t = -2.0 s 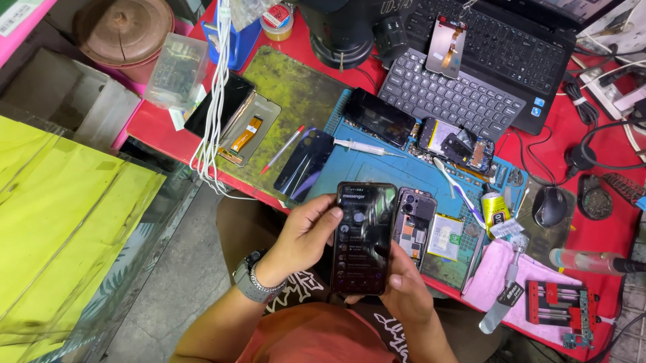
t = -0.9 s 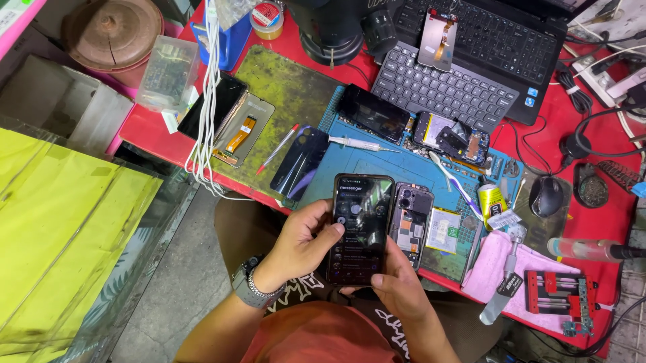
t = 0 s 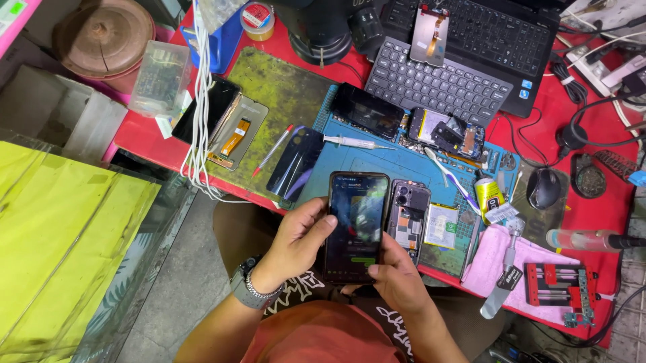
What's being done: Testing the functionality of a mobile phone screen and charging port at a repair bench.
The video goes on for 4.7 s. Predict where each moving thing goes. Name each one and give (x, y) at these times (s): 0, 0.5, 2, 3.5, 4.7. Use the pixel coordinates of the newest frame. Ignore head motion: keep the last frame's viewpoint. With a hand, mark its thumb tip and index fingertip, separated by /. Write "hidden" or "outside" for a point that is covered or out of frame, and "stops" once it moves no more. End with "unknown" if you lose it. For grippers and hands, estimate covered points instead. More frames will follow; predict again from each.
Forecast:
black smartphone with lit screen: (355, 228) (335, 241) (334, 247) (335, 199) (338, 200)
bunch of white charging cables: (201, 113) (201, 113) (209, 115) (145, 171) (163, 166)
left hand: (335, 218)/(334, 224) (333, 206)/(327, 194) (205, 207)/(205, 206) (260, 246)/(253, 231) (280, 243)/(274, 222)
right hand: (367, 266)/(356, 232) (349, 280)/(340, 246) (348, 276)/(317, 250) (344, 219)/(311, 193) (342, 216)/(319, 188)

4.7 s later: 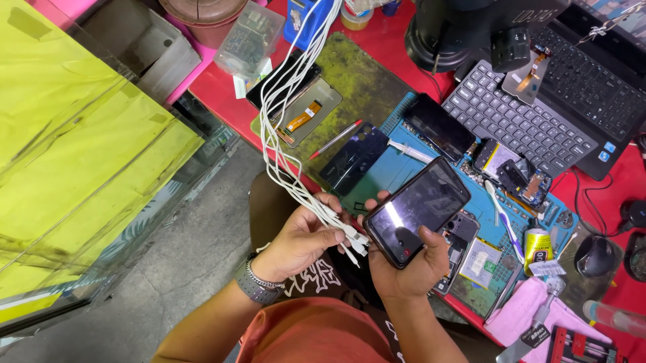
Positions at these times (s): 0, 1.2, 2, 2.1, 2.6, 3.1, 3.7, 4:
black smartphone with lit screen: (417, 212) (426, 203) (458, 217) (448, 219) (455, 225) (410, 210) (375, 213) (342, 189)
bunch of white charging cables: (273, 131) (289, 125) (315, 122) (317, 124) (285, 118) (272, 119) (266, 106) (292, 72)
left hand: (342, 236)/(340, 213) (348, 245)/(329, 240) (369, 258)/(349, 249) (351, 259)/(350, 232) (274, 187)/(283, 201) (229, 183)/(224, 206) (226, 213)/(197, 195) (336, 231)/(307, 195)
right hand: (420, 230)/(397, 195) (421, 221)/(409, 187) (442, 245)/(427, 199) (438, 245)/(423, 200) (442, 249)/(431, 206) (421, 219)/(394, 197) (390, 215)/(356, 203) (359, 199)/(331, 189)

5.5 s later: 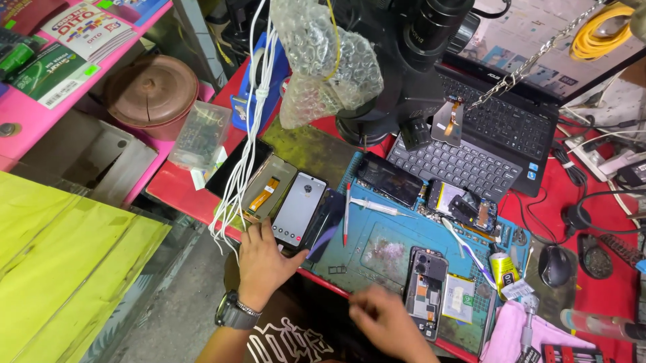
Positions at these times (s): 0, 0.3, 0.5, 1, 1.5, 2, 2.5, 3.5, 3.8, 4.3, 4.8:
right hand: (351, 309)/(347, 302) (362, 358)/outside (370, 359)/outside outside/(385, 361) outside/(376, 345) (376, 339)/(377, 318) outside/(378, 343) outside/(376, 341) outside/(377, 342) outside/(381, 342) (382, 360)/outside

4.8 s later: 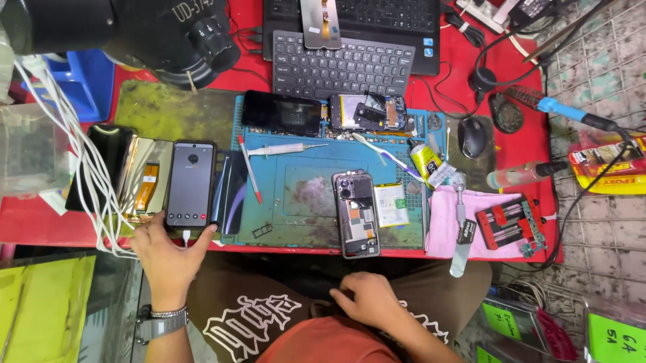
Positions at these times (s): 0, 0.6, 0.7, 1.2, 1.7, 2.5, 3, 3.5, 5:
opened phone with exposed internals: (356, 214) (358, 210) (364, 208) (362, 207) (356, 210) (357, 198) stops
right hand: (336, 290)/(348, 291) (350, 245)/(378, 213) (357, 243)/(385, 213) (353, 239)/(381, 215) (342, 245)/(373, 219) (343, 231)/(375, 201) (385, 212)/(400, 196) (385, 199)/(396, 180) (383, 194)/(393, 178)

